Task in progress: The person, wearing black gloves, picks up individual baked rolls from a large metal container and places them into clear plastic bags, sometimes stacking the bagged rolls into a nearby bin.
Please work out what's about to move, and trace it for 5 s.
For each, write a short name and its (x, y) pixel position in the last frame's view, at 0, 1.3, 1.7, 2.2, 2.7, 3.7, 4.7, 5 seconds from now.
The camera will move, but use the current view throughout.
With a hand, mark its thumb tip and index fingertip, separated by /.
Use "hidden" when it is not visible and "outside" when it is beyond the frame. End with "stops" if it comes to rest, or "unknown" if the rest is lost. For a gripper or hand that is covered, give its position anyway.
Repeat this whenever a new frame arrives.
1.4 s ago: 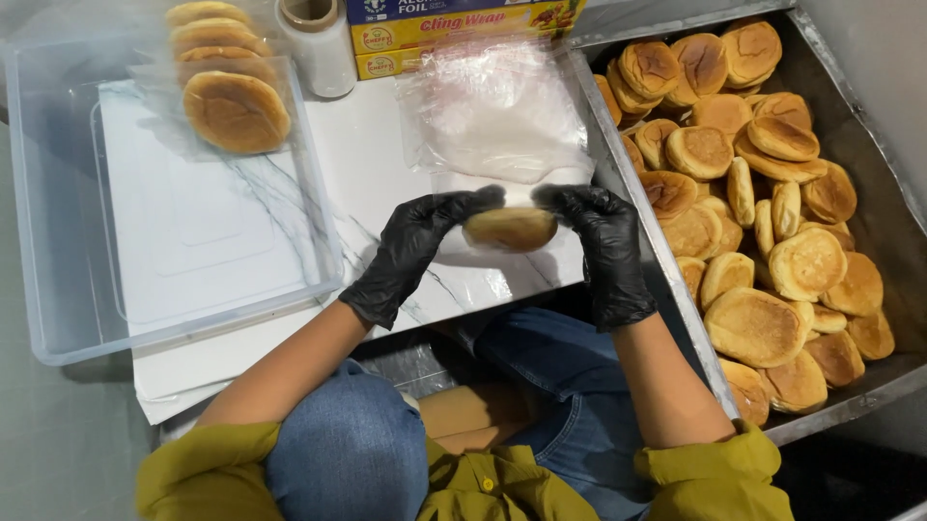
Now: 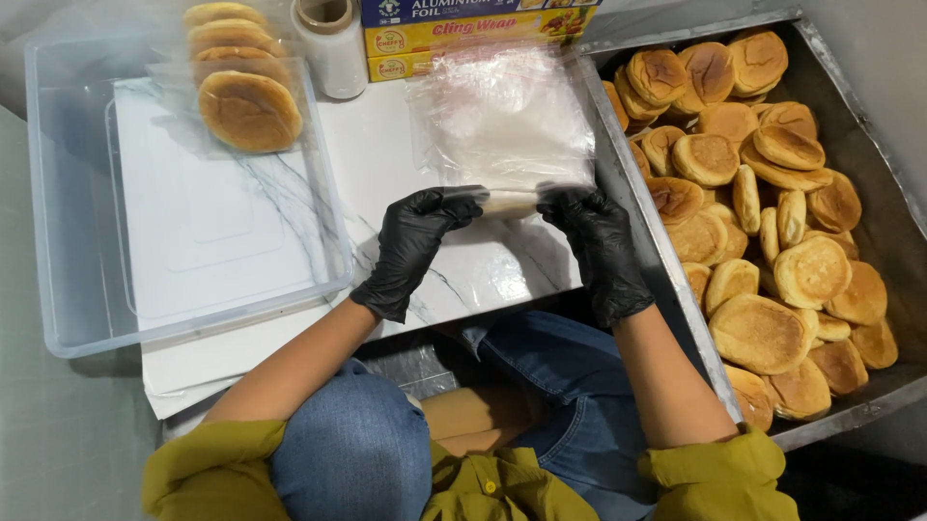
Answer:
baked roll in clear plastic bag: (508, 204) (526, 231) (527, 228) (500, 223) (502, 236) (519, 226) (537, 208) (514, 211)
left hand: (470, 194)/(471, 187) (508, 226)/(513, 167) (487, 237)/(495, 217) (504, 239)/(485, 217) (510, 243)/(492, 217) (501, 241)/(489, 218) (534, 243)/(522, 212) (506, 215)/(494, 203)
right hand: (558, 187)/(559, 191) (554, 204)/(564, 177) (560, 198)/(570, 169) (548, 216)/(548, 196) (515, 235)/(524, 216) (523, 203)/(511, 196) (561, 186)/(543, 181) (548, 199)/(527, 189)

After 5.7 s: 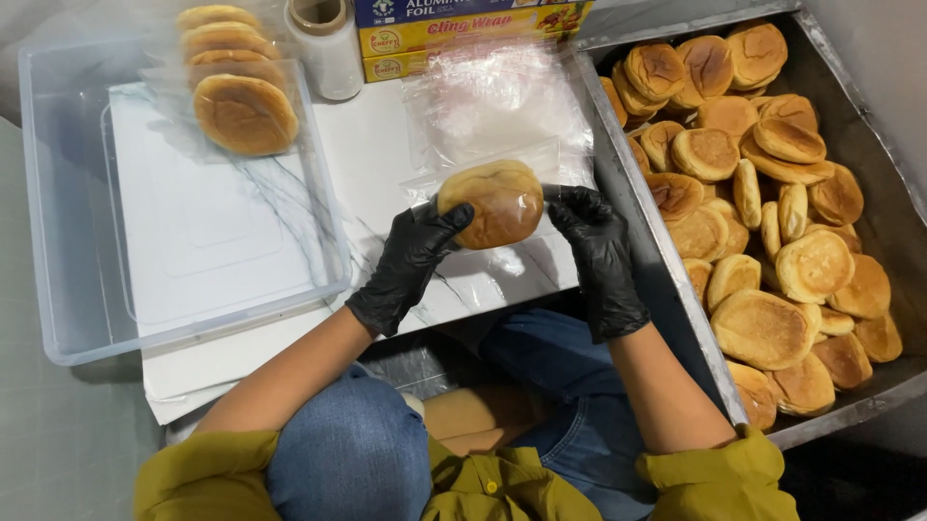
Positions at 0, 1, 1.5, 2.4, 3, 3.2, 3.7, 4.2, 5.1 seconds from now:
baked roll in clear plastic bag: (491, 204) (504, 221) (509, 215) (543, 193) (530, 210) (509, 234) (400, 180) (249, 143) (245, 122)
left hand: (483, 203)/(469, 195) (493, 219)/(479, 217) (466, 183)/(463, 175) (477, 211)/(465, 183) (490, 194)/(458, 117) (509, 242)/(507, 165) (392, 201)/(393, 147) (239, 145)/(242, 111) (237, 125)/(221, 78)
right hand: (534, 195)/(547, 186) (518, 225)/(542, 160) (518, 220)/(540, 178) (542, 193)/(568, 171) (525, 213)/(555, 167) (497, 246)/(531, 181) (514, 272)/(541, 173) (571, 260)/(599, 172) (553, 368)/(550, 279)

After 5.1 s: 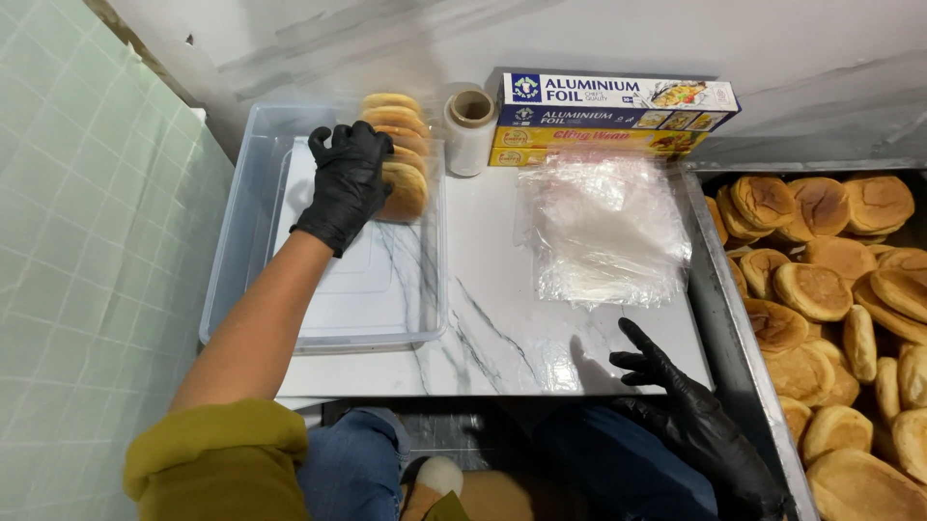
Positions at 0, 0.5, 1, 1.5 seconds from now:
baked roll in clear plastic bag: (395, 191) (395, 192) (415, 196) (415, 196)
left hand: (384, 190)/(386, 154) (409, 237)/(413, 220) (539, 364)/(589, 342) (542, 414)/(589, 353)
right hand: (634, 488)/(644, 395) (626, 414)/(627, 340) (672, 374)/(662, 336) (792, 312)/(817, 334)

